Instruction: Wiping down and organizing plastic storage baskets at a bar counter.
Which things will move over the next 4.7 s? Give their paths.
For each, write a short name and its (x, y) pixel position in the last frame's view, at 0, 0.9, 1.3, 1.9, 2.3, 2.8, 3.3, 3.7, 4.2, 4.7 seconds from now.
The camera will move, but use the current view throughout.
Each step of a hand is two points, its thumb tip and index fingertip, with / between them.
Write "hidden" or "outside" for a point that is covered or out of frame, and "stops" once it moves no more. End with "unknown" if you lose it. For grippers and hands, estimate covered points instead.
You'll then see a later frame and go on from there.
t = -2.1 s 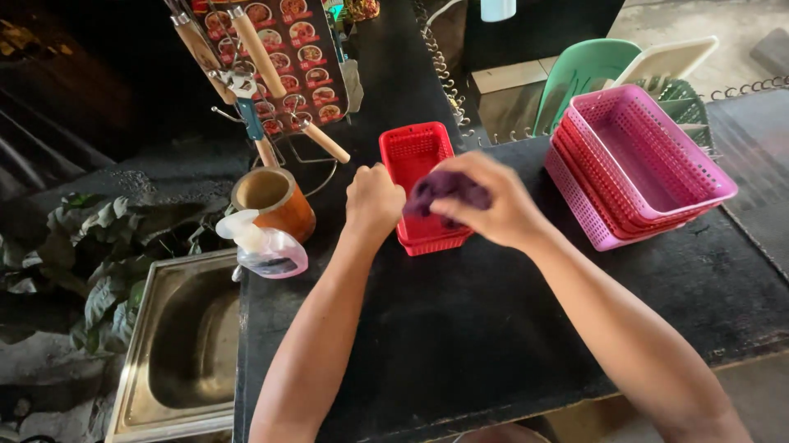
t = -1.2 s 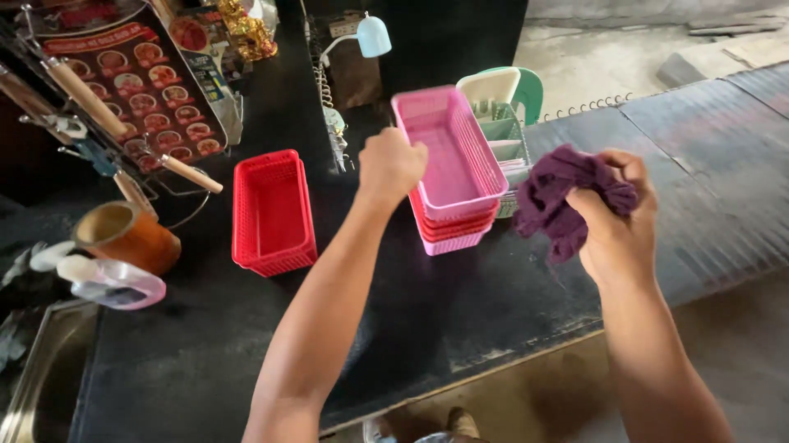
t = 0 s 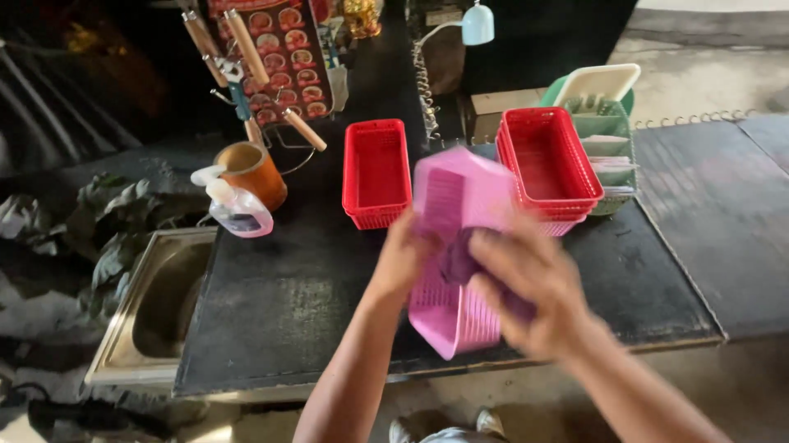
purple cloth: (471, 261) (558, 155) (453, 251) (484, 234) (484, 253) (445, 218) (521, 249) (438, 256) (465, 252) (541, 237)
pink plastic basket: (459, 252) (460, 263) (433, 286) (457, 274) (456, 287) (438, 276) (458, 274) (505, 272) (487, 281) (495, 284)
left hand: (436, 245)/(445, 200) (426, 235)/(419, 250) (421, 212)/(431, 242) (416, 219)/(423, 254) (431, 224)/(428, 258) (416, 214)/(426, 244) (402, 216)/(414, 244) (434, 231)/(440, 265) (428, 238)/(426, 271) (416, 240)/(424, 258)
right hand: (480, 280)/(478, 246) (652, 90)/(641, 108) (435, 269)/(429, 210) (463, 222)/(454, 219) (471, 223)/(469, 222) (459, 249)/(460, 234) (491, 226)/(492, 236) (425, 248)/(437, 245) (454, 236)/(461, 240) (535, 201)/(534, 211)

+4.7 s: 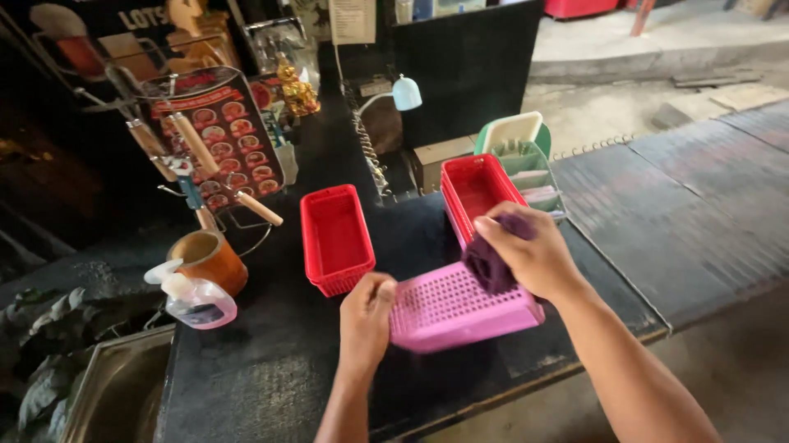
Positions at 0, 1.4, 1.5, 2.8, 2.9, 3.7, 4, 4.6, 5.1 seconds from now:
purple cloth: (493, 256) (487, 292) (489, 305) (432, 273) (432, 283) (451, 272) (445, 371) (456, 293) (352, 286)
pink plastic basket: (462, 308) (439, 288) (440, 291) (440, 292) (422, 277) (442, 315) (444, 307) (433, 320) (318, 208)
left hand: (380, 280)/(391, 297) (426, 292)/(447, 282) (412, 281)/(438, 271) (390, 273)/(424, 263) (367, 264)/(408, 256) (405, 287)/(431, 279) (406, 278)/(432, 276) (392, 297)/(418, 274) (281, 260)/(276, 220)
right hand: (481, 224)/(482, 234) (486, 278)/(467, 252) (479, 291)/(468, 256) (427, 274)/(430, 248) (424, 309)/(403, 290) (448, 311)/(437, 285) (461, 374)/(431, 363) (439, 268)/(447, 244) (356, 284)/(356, 258)

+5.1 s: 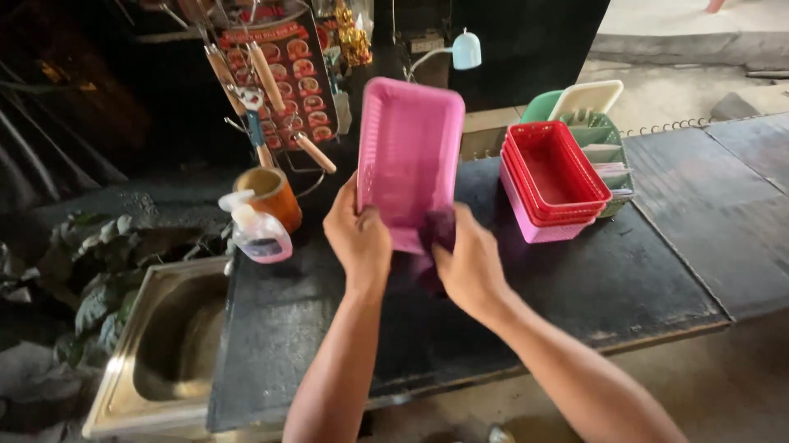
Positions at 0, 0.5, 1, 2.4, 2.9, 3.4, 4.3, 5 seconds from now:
purple cloth: (435, 244) (477, 187) (509, 154) (474, 233) (489, 235) (459, 235) (525, 231) (590, 250)
pink plastic basket: (409, 162) (442, 203) (464, 280) (461, 291) (426, 266) (460, 272) (394, 159) (408, 174)
left hand: (368, 210)/(368, 170) (402, 245)/(414, 220) (425, 281)/(449, 253) (443, 234)/(454, 264) (355, 221)/(393, 207) (397, 215)/(422, 243) (429, 195)/(421, 195) (551, 202)/(551, 181)
right hand: (439, 242)/(442, 216) (469, 158)/(491, 140) (480, 151)/(473, 130) (478, 246)/(480, 217) (476, 236)/(481, 213) (441, 243)/(463, 233) (529, 207)/(541, 201) (597, 225)/(607, 219)

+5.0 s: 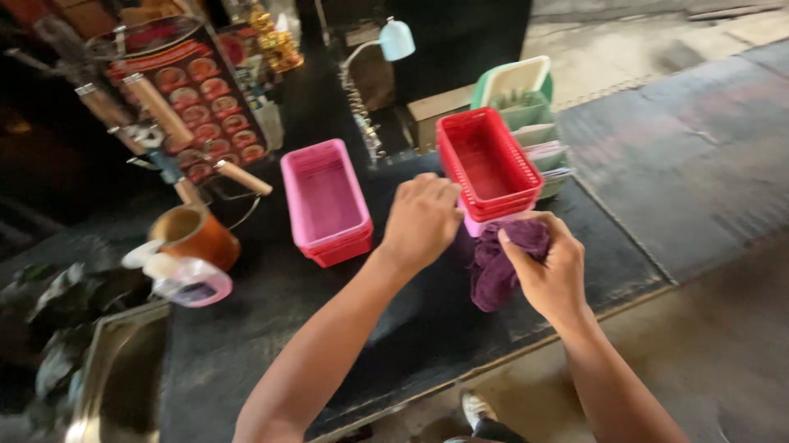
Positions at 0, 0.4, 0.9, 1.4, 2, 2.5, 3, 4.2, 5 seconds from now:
purple cloth: (502, 261) (591, 235) (604, 174) (403, 250) (400, 302) (443, 286) (496, 254) (492, 249) (425, 304)
red plastic basket: (487, 158) (495, 158) (493, 137) (450, 267) (349, 346) (378, 329) (467, 288) (440, 275) (498, 266)
left hand: (462, 212)/(459, 190) (507, 205)/(507, 205) (470, 163)/(469, 167) (365, 262)/(378, 264) (281, 332)/(291, 359) (281, 308)/(296, 343) (437, 242)/(438, 249) (362, 238)/(390, 262) (390, 273)/(394, 300)
right hand: (505, 234)/(515, 225) (621, 217)/(603, 193) (654, 168)/(632, 136) (366, 260)/(381, 257) (367, 278)/(390, 290) (416, 270)/(433, 256) (474, 213)/(473, 226) (466, 214)/(464, 228) (409, 279)/(432, 278)

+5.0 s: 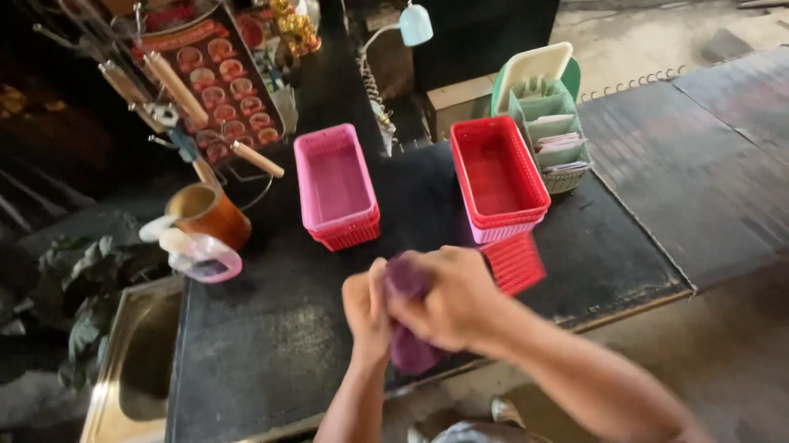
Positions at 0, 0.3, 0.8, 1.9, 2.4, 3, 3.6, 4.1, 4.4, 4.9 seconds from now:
purple cloth: (409, 308) (487, 228) (423, 240) (568, 255) (472, 235) (427, 270) (406, 332) (331, 229) (309, 203) (384, 200)
red plastic basket: (493, 273) (442, 286) (442, 261) (442, 259) (462, 301) (431, 300) (384, 270) (348, 173) (325, 158) (339, 169)
left hand: (382, 273)/(385, 299) (358, 264)/(379, 286) (358, 263)/(396, 245) (343, 252)/(382, 237) (403, 272)/(440, 261) (382, 292)/(400, 268) (331, 263)/(354, 241) (289, 197)/(291, 175) (292, 193)/(288, 178) (337, 187)/(318, 164)
right hand: (394, 282)/(420, 282) (472, 200)/(477, 210) (438, 261)/(445, 247) (542, 203)/(540, 213) (448, 223)/(449, 237) (390, 323)/(422, 331) (430, 370)/(405, 352) (371, 255)/(375, 256) (328, 226)/(333, 206) (389, 185)/(398, 188)

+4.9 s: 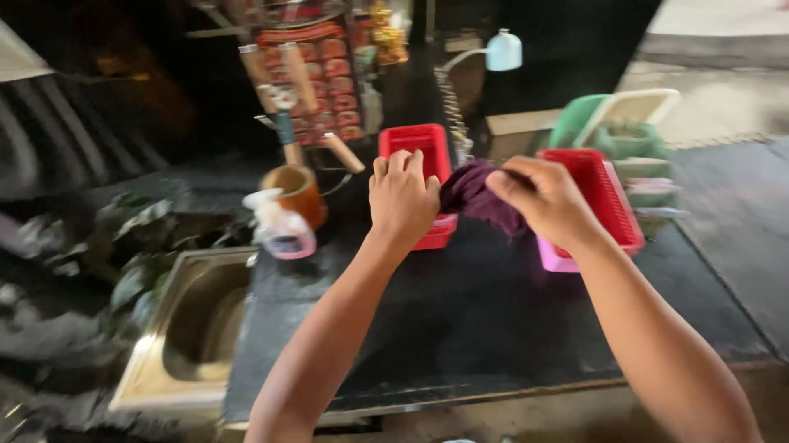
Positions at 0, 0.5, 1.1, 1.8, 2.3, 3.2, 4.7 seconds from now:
purple cloth: (481, 197) outside outside (574, 302) (517, 293) (489, 326) (605, 338)
red plastic basket: (594, 197) (594, 197) (620, 178) (572, 244) (461, 292) (401, 330) (488, 290)
nested red and pink baskets: (565, 257) (565, 257) (610, 244) (583, 233) stops
left hand: (431, 179)/(416, 154) (632, 249)/(630, 218) (624, 190)/(602, 186) (559, 278)/(527, 285) (406, 284)/(406, 305) (324, 276)/(326, 315) (413, 234)/(428, 223)
right hand: (491, 183)/(495, 188) outside outside/(784, 164) (564, 290)/(581, 250) (498, 252)/(507, 259) (483, 264)/(497, 292) (576, 320)/(534, 240)

